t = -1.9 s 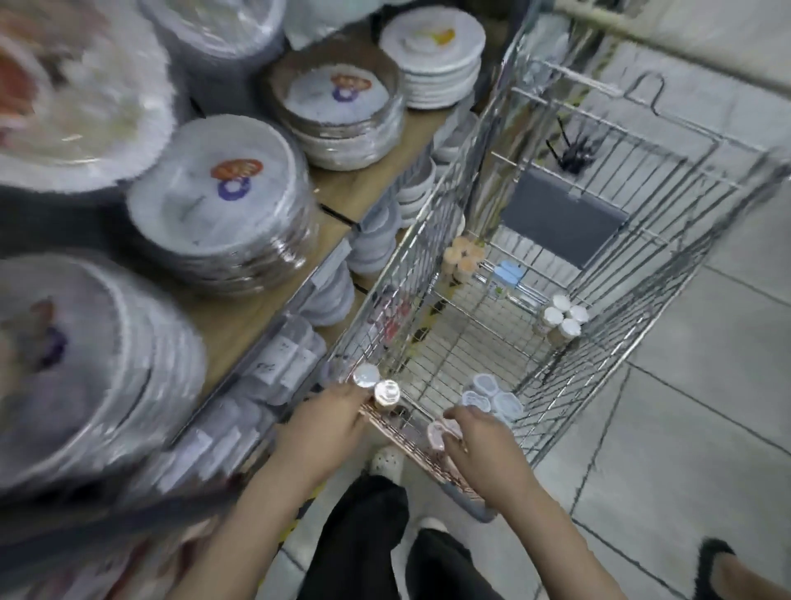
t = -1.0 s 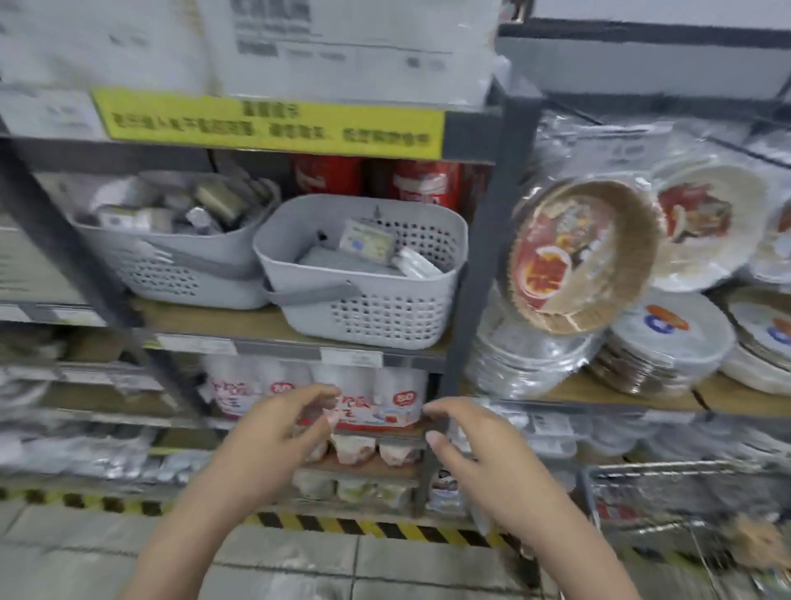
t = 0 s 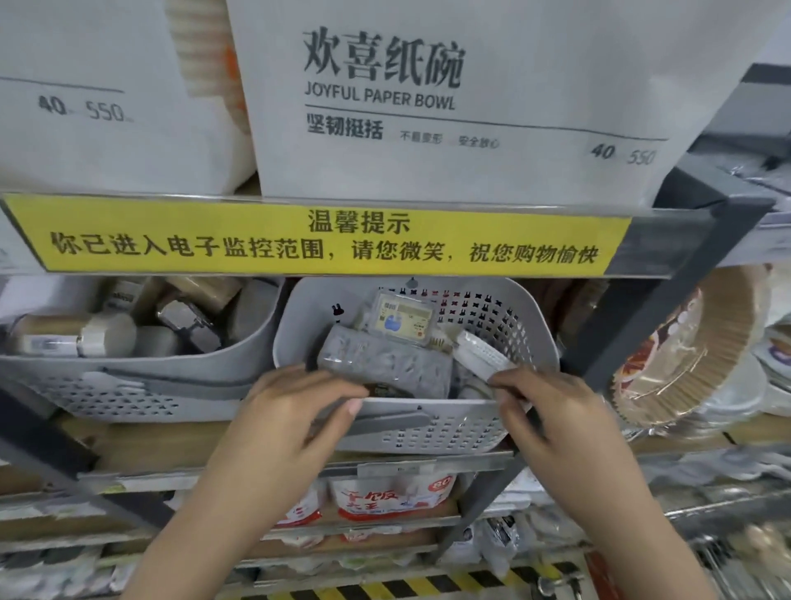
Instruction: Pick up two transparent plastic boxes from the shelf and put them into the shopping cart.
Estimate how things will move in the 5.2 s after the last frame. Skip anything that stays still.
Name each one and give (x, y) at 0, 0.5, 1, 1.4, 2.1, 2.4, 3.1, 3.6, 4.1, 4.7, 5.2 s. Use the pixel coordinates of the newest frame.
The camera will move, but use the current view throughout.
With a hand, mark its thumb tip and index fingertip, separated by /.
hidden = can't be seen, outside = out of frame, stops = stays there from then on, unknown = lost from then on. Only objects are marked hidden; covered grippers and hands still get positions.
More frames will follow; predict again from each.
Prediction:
clear cotton swab packs: (482, 356) (464, 352) (472, 326) (471, 358) outside outside outside outside outside outside outside
gray perforated plastic basket: (417, 365) (412, 371) (404, 381) stops
left hand: (358, 400)/(370, 402) (358, 394)/(373, 403) (379, 353)/(391, 346) (464, 399)/(483, 336) outside outside (755, 583)/(784, 574) (670, 588)/(680, 595) (627, 585)/(656, 590) stops
right hand: (503, 399)/(490, 394) (465, 370)/(467, 333) (466, 345)/(473, 302) (481, 406)/(484, 354) outside outside outside outside outside outside outside

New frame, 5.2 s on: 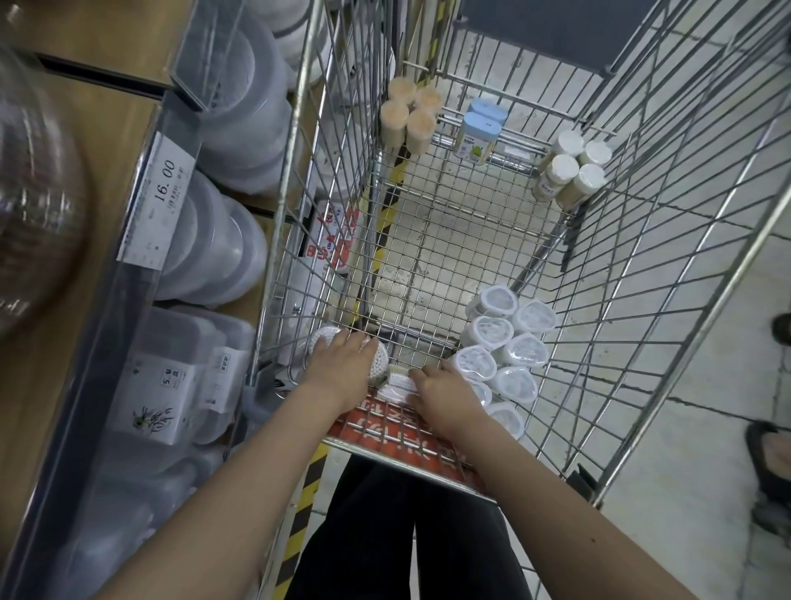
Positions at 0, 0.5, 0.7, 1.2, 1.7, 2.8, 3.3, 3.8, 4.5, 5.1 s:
clear cotton swab packs: (398, 388) (397, 389) (401, 389) (398, 386) (416, 393) hidden hidden hidden hidden hidden
left hand: (357, 371)/(375, 326) (357, 364)/(367, 329) (361, 363)/(370, 336) (361, 363)/(368, 337) (363, 367)/(367, 342) unknown
right hand: (409, 389)/(412, 368) (420, 383)/(414, 372) (429, 388)/(417, 380) (428, 383)/(416, 372) (457, 383)/(449, 362) unknown

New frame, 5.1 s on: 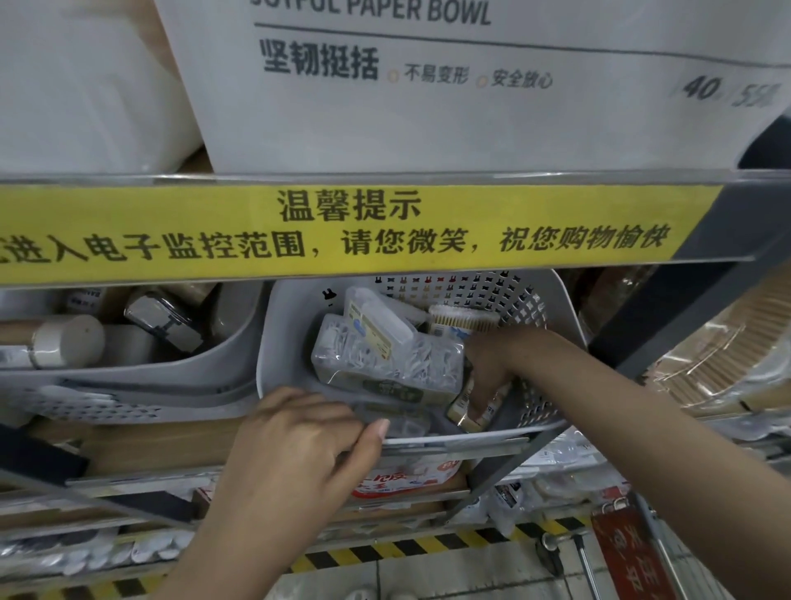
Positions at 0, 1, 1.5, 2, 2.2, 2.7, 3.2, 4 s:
white-lidded toothpick jar: (476, 406) (443, 332) (436, 338) (441, 338) (453, 365) outside outside outside
white-lidded toothpick jar: (47, 343) (47, 343) (48, 340) (33, 305) (127, 403) outside outside outside
gray perforated plastic basket: (414, 365) (437, 368) (429, 374) (429, 374) (429, 374) (429, 374) hidden hidden
left hand: (379, 415)/(342, 462) (333, 370)/(332, 381) (49, 366)/(94, 309) (93, 340)/(67, 256) (192, 464)/(161, 338) outside outside outside
right hand: (467, 423)/(462, 385) (428, 353)/(436, 291) (419, 370)/(428, 292) (416, 372)/(435, 299) (425, 400)/(463, 313) outside outside outside

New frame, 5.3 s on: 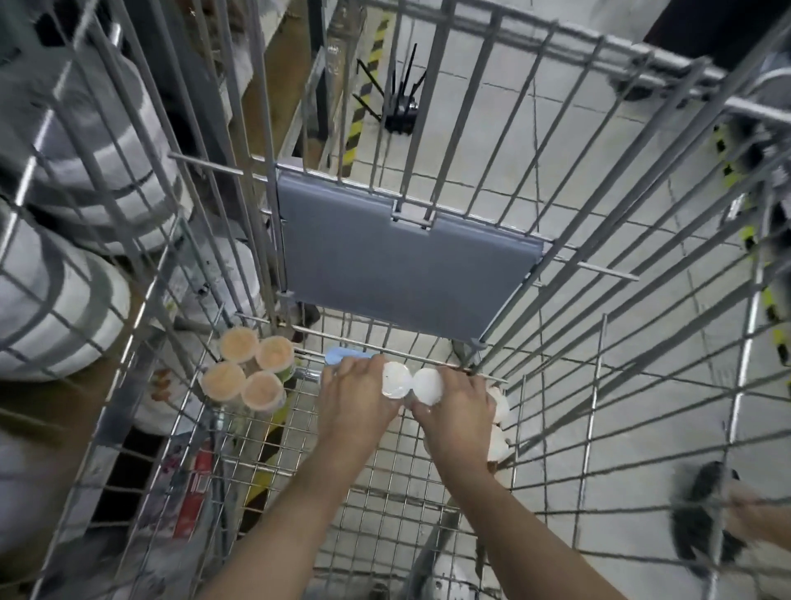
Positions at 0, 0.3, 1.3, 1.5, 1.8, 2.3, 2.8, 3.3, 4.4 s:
left hand: (403, 384)/(388, 364) (396, 409)/(383, 374) (390, 406)/(387, 368) (382, 412)/(379, 378) (339, 508)/(350, 453) unknown
right hand: (411, 393)/(434, 372) (408, 407)/(436, 377) (420, 418)/(443, 382) (432, 422)/(446, 397) (432, 497)/(435, 460) unknown

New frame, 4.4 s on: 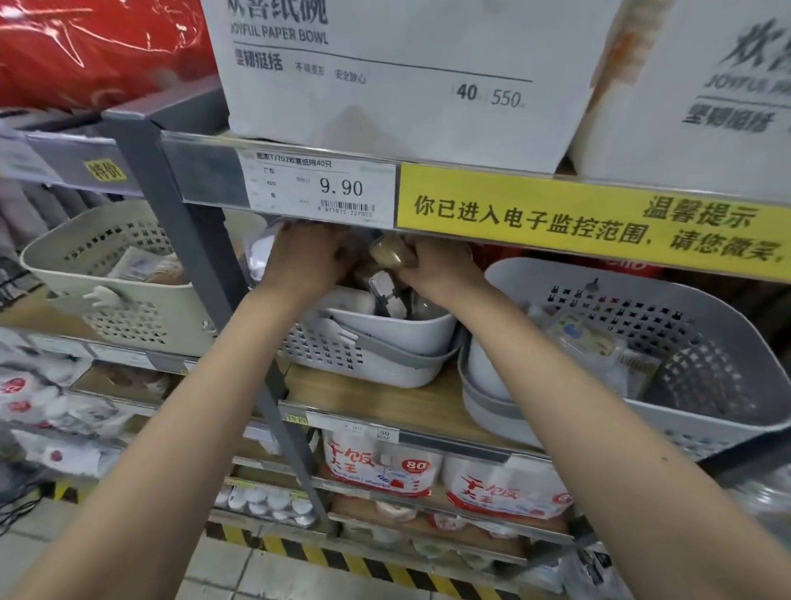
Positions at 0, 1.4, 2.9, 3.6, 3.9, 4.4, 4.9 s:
clear jar of tan toothpicks: (393, 254) (402, 251) outside outside outside outside outside
clear jar of tan toothpicks: hidden (350, 244) outside outside outside outside outside
left hand: (347, 246)/(343, 232) (363, 258)/(355, 212) outside outside outside outside outside
right hand: (394, 267)/(397, 260) (396, 270)/(408, 254) outside outside outside outside outside

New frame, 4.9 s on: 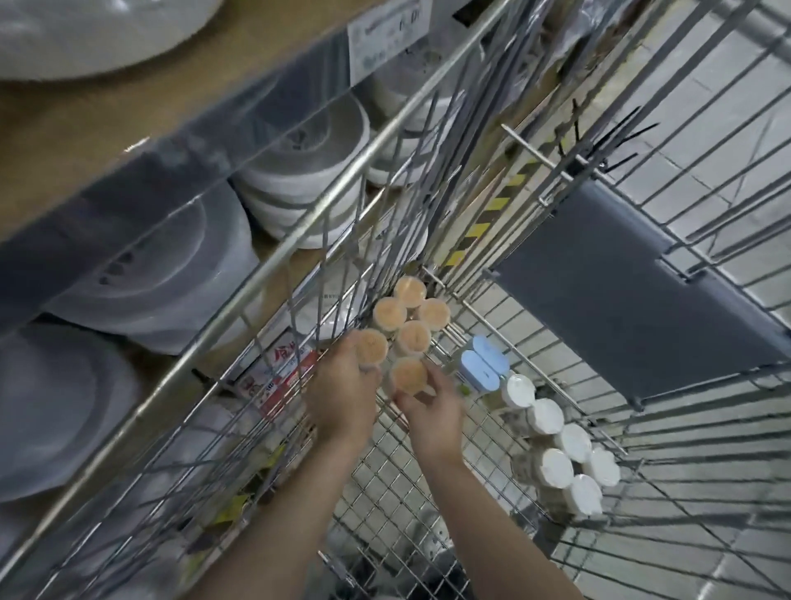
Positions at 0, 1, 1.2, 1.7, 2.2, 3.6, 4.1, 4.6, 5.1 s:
clear jar of tan toothpicks: (407, 377) (394, 364) (394, 365) (392, 369) (392, 369) hidden hidden hidden hidden
left hand: (378, 360)/(365, 334) (363, 362)/(363, 337) (355, 373)/(359, 348) (312, 469)/(326, 447) unknown
right hand: (390, 390)/(409, 361) (372, 368)/(398, 360) (370, 368)/(395, 359) (405, 479)/(416, 458) unknown

